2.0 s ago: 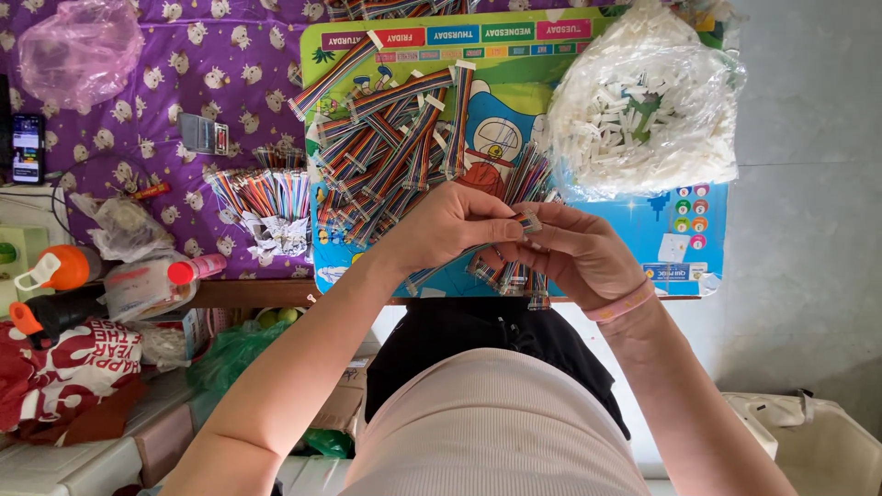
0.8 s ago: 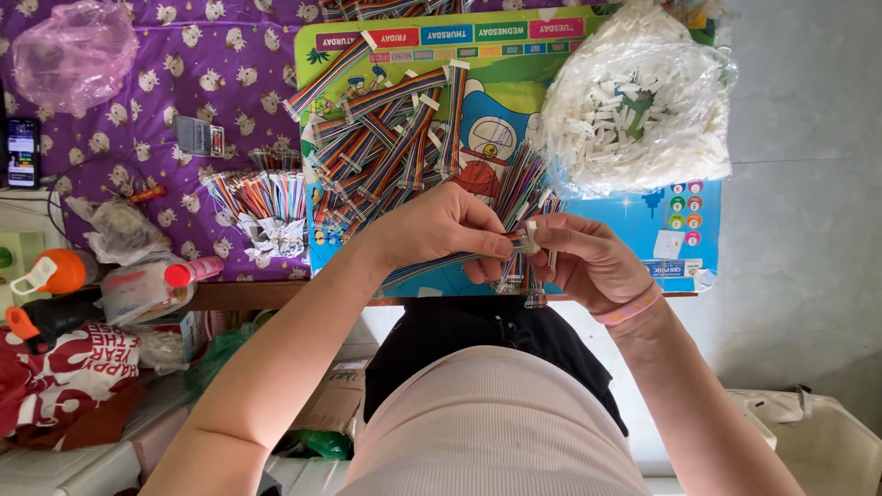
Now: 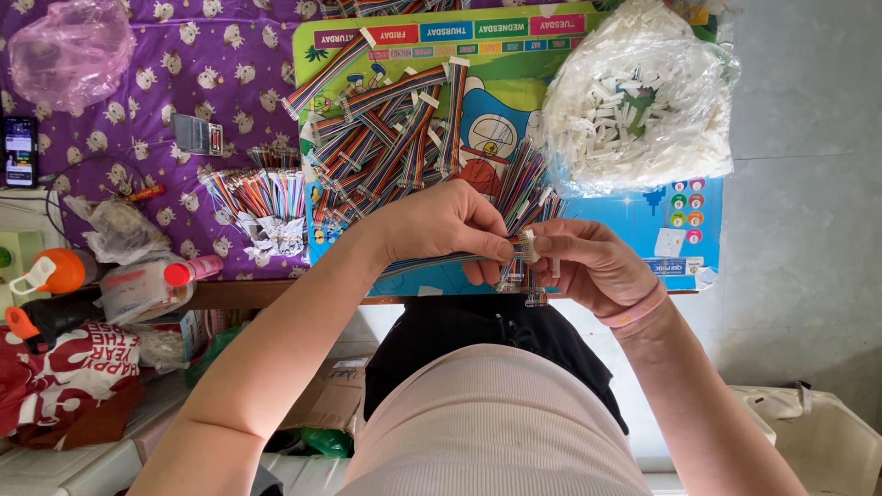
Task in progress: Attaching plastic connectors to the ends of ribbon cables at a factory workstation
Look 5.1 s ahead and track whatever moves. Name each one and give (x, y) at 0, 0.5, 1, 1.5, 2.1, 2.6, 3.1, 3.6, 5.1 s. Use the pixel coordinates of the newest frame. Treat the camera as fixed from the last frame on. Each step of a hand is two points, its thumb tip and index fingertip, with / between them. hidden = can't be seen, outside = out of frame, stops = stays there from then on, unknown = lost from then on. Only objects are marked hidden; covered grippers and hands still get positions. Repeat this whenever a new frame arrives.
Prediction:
multicolored ribbon cable: (444, 259) (439, 267) (441, 269) (443, 274) (442, 280) (446, 254) (450, 252) hidden hidden
small white plastic connector: (529, 245) (527, 254) (527, 258) (526, 253) (519, 261) (519, 241) (515, 231) hidden hidden
left hand: (517, 257)/(512, 263) (510, 265)/(509, 273) (508, 274)/(514, 269) (512, 269)/(514, 273) (504, 270)/(501, 287) (511, 249)/(498, 271) (507, 242)/(495, 262) (500, 275)/(480, 264) (549, 195)/(550, 200)
right hand: (540, 254)/(524, 237) (539, 259)/(527, 249) (536, 264)/(525, 252) (534, 258)/(527, 249) (519, 269)/(517, 260) (519, 250)/(518, 242) (515, 239)/(512, 235) (574, 208)/(565, 209) (525, 211)/(517, 221)

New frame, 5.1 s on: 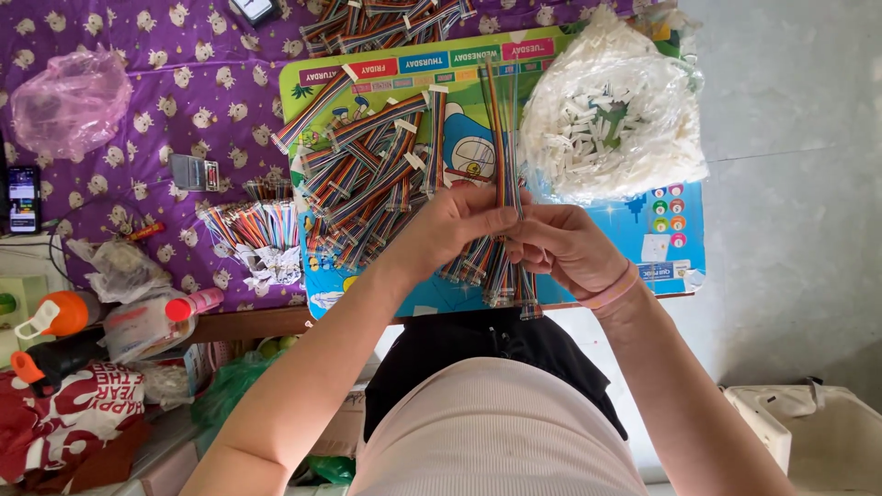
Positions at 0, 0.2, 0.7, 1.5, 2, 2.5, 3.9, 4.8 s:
multicolored ribbon cable: (504, 154) (500, 160) (480, 203) (488, 267) (477, 268) (472, 276) (462, 299) (440, 289)
left hand: (527, 210)/(529, 215) (520, 207)/(526, 219) (455, 130)/(471, 129) (533, 222)/(530, 242) (517, 226)/(521, 236) (518, 232)/(519, 240) (516, 283)/(518, 291) (506, 286)/(498, 290)
right hand: (509, 226)/(502, 236) (509, 235)/(508, 253) (502, 259)/(503, 280) (522, 188)/(507, 197) (522, 190)/(507, 208) (511, 195)/(500, 209) (509, 241)/(497, 240) (535, 275)/(521, 261)

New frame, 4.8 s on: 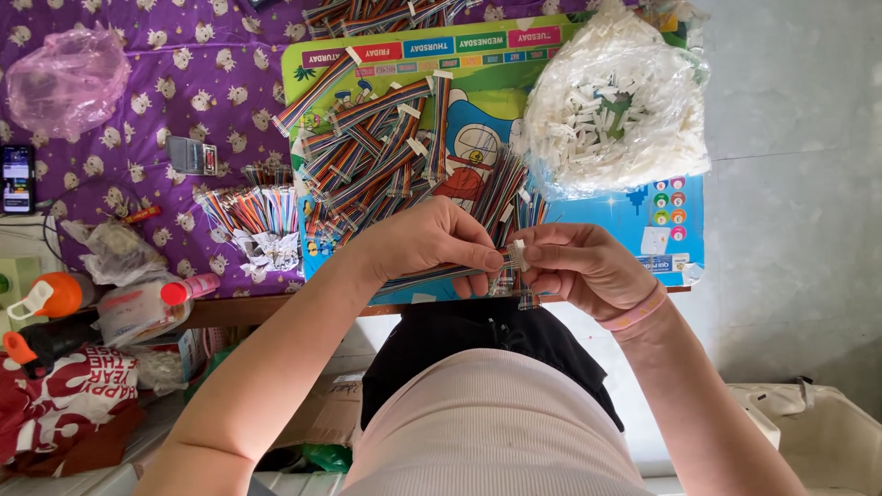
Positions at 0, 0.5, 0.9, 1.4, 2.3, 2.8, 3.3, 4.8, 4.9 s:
multicolored ribbon cable: (438, 273) (436, 275) (436, 273) (435, 274) (436, 290) (438, 268) (434, 261) (437, 235) (396, 195)
small white plastic connector: (518, 255) (517, 260) (520, 260) (517, 261) (511, 270) (509, 256) (510, 243) (509, 220) hidden
left hand: (505, 269)/(497, 274) (502, 275)/(497, 279) (507, 274)/(499, 279) (501, 275)/(499, 278) (499, 278)/(495, 294) (500, 260)/(483, 281) (498, 249)/(484, 260) (491, 237)/(485, 244) (454, 176)/(446, 183)
right hand: (533, 261)/(519, 247) (532, 266)/(517, 249) (534, 264)/(519, 247) (527, 268)/(519, 254) (513, 278)/(507, 267) (512, 261)/(510, 257) (512, 247)/(511, 247) (518, 226)/(509, 228) (536, 199)/(528, 198)

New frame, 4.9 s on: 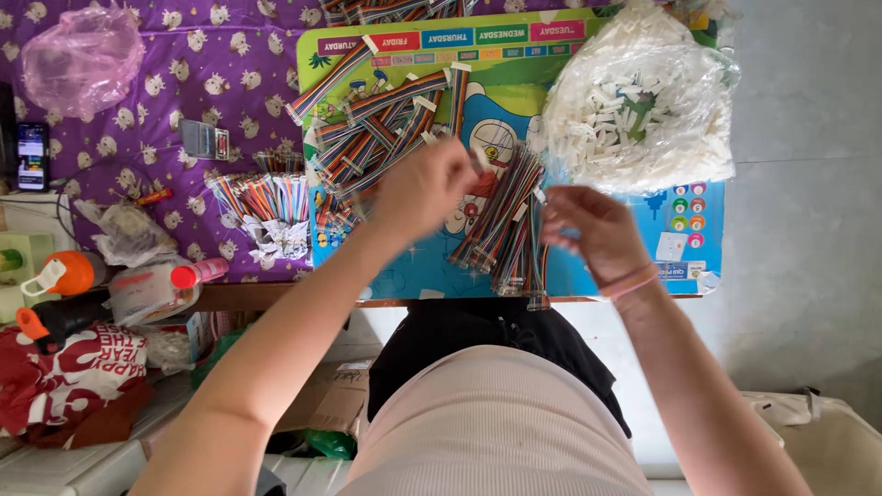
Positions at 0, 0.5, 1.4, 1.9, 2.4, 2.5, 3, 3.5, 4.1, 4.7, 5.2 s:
clear plastic bag of white connectors: (639, 105) (639, 105) (672, 93) (704, 91) (658, 107) (660, 104) (668, 104) stops
multicolored ribbon cable: hidden hidden hidden hidden hidden hidden (504, 175) (511, 214) (493, 196) (499, 207) (510, 254)
left hand: (470, 172)/(462, 179) (436, 225)/(406, 131) (594, 80)/(598, 74) (624, 61)/(652, 49) (504, 220)/(487, 222) (501, 256)/(473, 237) (493, 177)/(487, 177) (533, 253)/(548, 255) (509, 175)/(522, 172) (507, 138)/(525, 145) (558, 208)/(544, 234)
right hand: (553, 200)/(545, 198) (609, 129)/(617, 96) (653, 111)/(687, 109) (632, 113)/(665, 124) (690, 126)/(679, 121) (681, 132)/(695, 135) (585, 187)/(546, 203) (523, 262)/(516, 278) (513, 254)/(519, 277) (522, 254)/(501, 271) (553, 183)/(537, 195)

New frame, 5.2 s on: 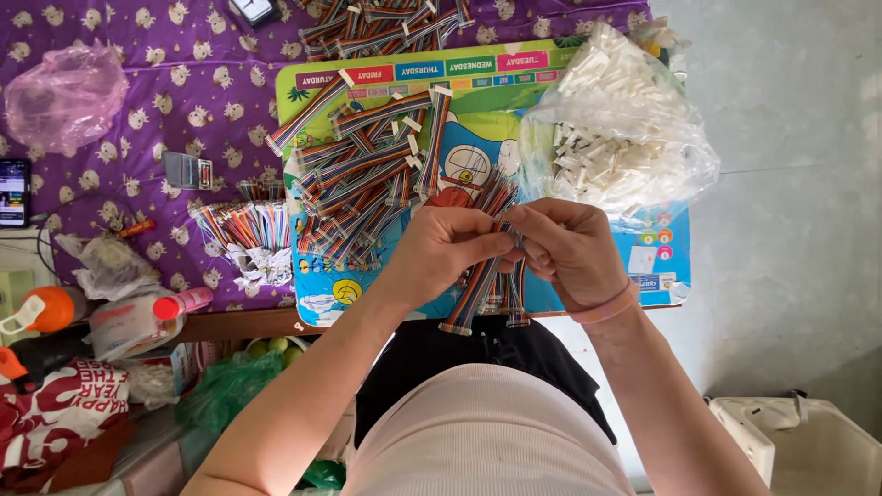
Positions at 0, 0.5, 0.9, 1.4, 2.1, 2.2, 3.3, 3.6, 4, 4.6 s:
multicolored ribbon cable: (480, 276) (466, 266) (458, 285) (445, 285) (428, 285) (427, 285) (421, 285) stops
handful of white plastic connectors: hidden (548, 251) (539, 260) (546, 286) (569, 283) (567, 286) (566, 291) (566, 292) (564, 295) (550, 268)
small white plastic connector: hidden hidden (521, 231) (505, 250) (511, 261) (508, 264) (506, 270) stops
left hand: (520, 232)/(508, 256) (501, 227)/(505, 237) (498, 262)/(501, 274) (498, 260)/(502, 272) (493, 282)/(485, 291) (494, 282)/(484, 292) (485, 284)/(480, 291) stops
right hand: (518, 207)/(504, 218) (545, 189)/(502, 196) (525, 229)/(506, 213) (509, 258)/(495, 246) (525, 271)/(511, 259) (523, 274)/(511, 261) (518, 278)/(508, 267) (519, 280)/(508, 271) stops

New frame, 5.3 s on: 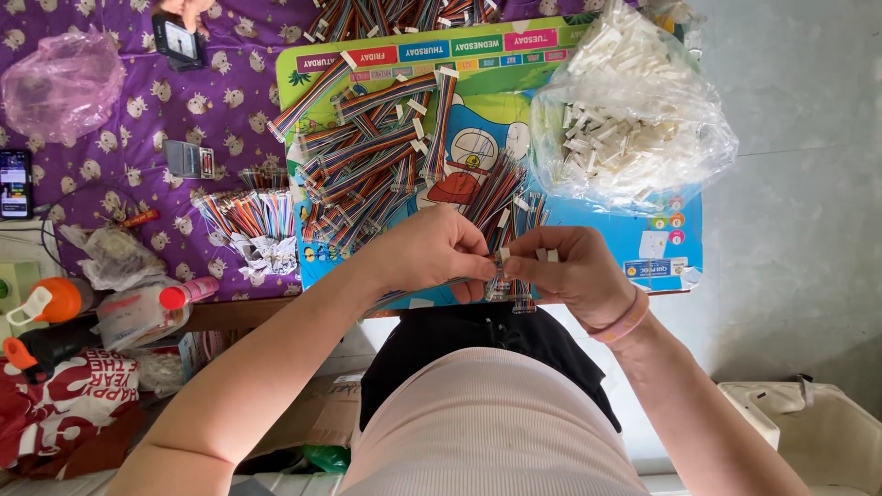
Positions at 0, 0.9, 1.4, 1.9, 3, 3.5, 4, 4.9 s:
multicolored ribbon cable: (430, 281) (442, 265) (438, 266) hidden hidden hidden hidden hidden
handful of white plastic connectors: (550, 256) (552, 255) (539, 254) (558, 260) hidden (513, 293) (543, 280) hidden
multicolored ribbon cable: hidden hidden hidden (482, 213) (486, 217) (474, 224) (521, 225) (448, 205)
left hand: (495, 273)/(486, 288) (495, 261)/(479, 287) (492, 255)/(478, 279) (466, 262)/(448, 248) (500, 254)/(504, 248) (493, 248)/(501, 268) (480, 244)/(506, 249) (487, 265)/(496, 252)
right hand: (507, 265)/(502, 259) (512, 262)/(511, 258) (503, 257)/(499, 253) (548, 225)/(533, 221) (490, 274)/(485, 278) (485, 270)/(491, 283) (527, 250)/(533, 279) (472, 289)/(463, 289)

